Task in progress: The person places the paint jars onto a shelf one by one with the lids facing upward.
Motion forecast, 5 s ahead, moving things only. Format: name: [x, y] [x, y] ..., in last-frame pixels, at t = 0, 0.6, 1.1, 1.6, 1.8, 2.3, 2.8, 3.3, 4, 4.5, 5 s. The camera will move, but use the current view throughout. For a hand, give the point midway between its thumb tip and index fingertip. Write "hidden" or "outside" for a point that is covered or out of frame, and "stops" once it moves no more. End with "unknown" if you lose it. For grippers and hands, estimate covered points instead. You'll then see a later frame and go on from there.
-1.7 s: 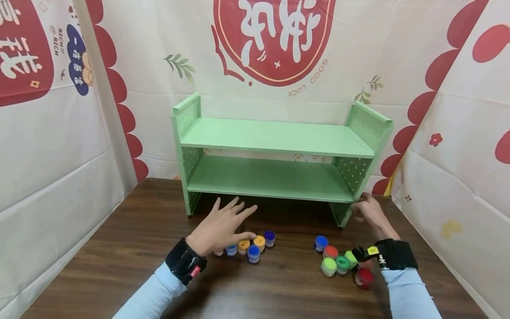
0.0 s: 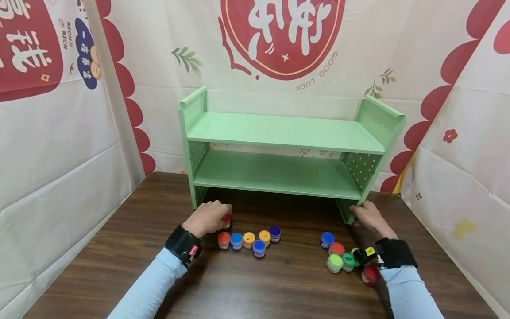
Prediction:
red paint jar: [226, 222] [228, 218] [239, 203] [237, 170] [226, 152] [210, 130] stops
left hand: [237, 221] [238, 217] [249, 202] [246, 171] [236, 152] [221, 127] [221, 125] [219, 130] [231, 158] [237, 210] [236, 234]

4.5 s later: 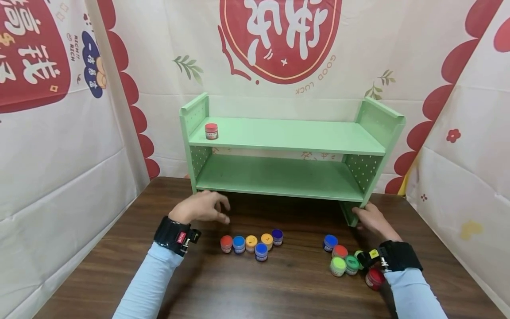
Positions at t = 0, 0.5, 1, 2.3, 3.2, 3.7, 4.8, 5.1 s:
orange-red paint jar: [226, 244] [227, 243] [228, 227] [232, 221] [235, 216] [241, 199] [229, 137] [226, 134]
left hand: [238, 213] [237, 237] [237, 226] [241, 219] [245, 217] [250, 201] [239, 137] [237, 135]

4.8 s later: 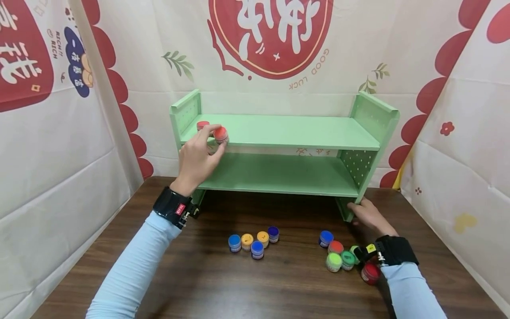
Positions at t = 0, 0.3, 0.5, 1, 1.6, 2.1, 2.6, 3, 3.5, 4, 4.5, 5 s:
light blue paint jar: [234, 243] [234, 243] [234, 243] [234, 243] [234, 243] [234, 243] [234, 243] [234, 243] [234, 243] [234, 243] [234, 239] [236, 229]
left hand: [231, 135] [229, 132] [231, 132] [233, 129] [232, 130] [251, 189] [254, 212] [255, 224] [255, 229] [251, 230] [244, 236] [247, 227]

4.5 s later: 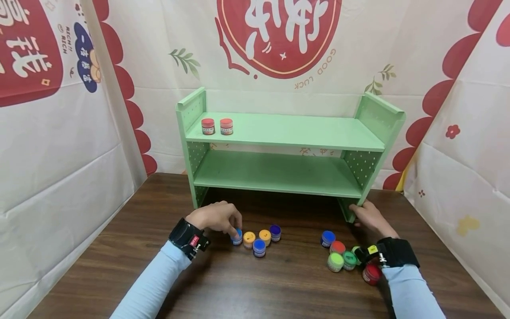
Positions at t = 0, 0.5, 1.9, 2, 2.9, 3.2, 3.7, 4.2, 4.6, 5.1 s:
light blue paint jar: [237, 237] [239, 227] [243, 222] [242, 221] [244, 218] [245, 217] [246, 216] [250, 211] [250, 208] [246, 188]
left hand: [247, 234] [250, 226] [254, 222] [255, 222] [256, 218] [256, 219] [257, 217] [260, 212] [261, 207] [257, 187]

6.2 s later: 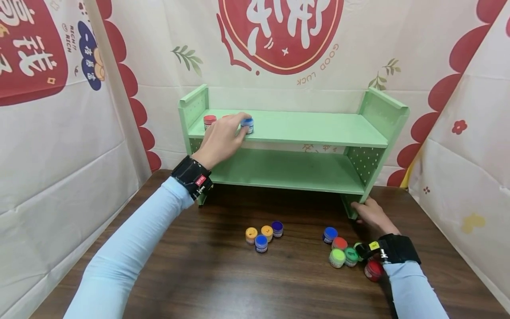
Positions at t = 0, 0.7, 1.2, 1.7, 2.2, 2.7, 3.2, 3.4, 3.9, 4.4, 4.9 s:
left hand: [258, 123] [261, 146] [270, 190] [266, 217] [263, 229] [266, 236] [265, 235] [263, 232] [265, 227] stops

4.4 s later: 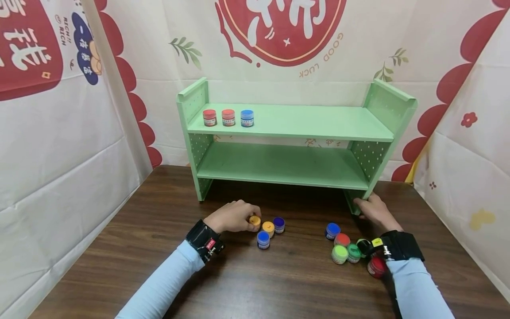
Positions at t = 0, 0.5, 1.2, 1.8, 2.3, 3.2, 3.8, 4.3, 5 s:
yellow-orange paint jar: [255, 223] [255, 223] [257, 218] [261, 209] [265, 201] [268, 129] [269, 121] stops
left hand: [267, 223] [268, 223] [268, 217] [271, 209] [275, 200] [274, 126] [280, 118] [280, 116] [275, 158]

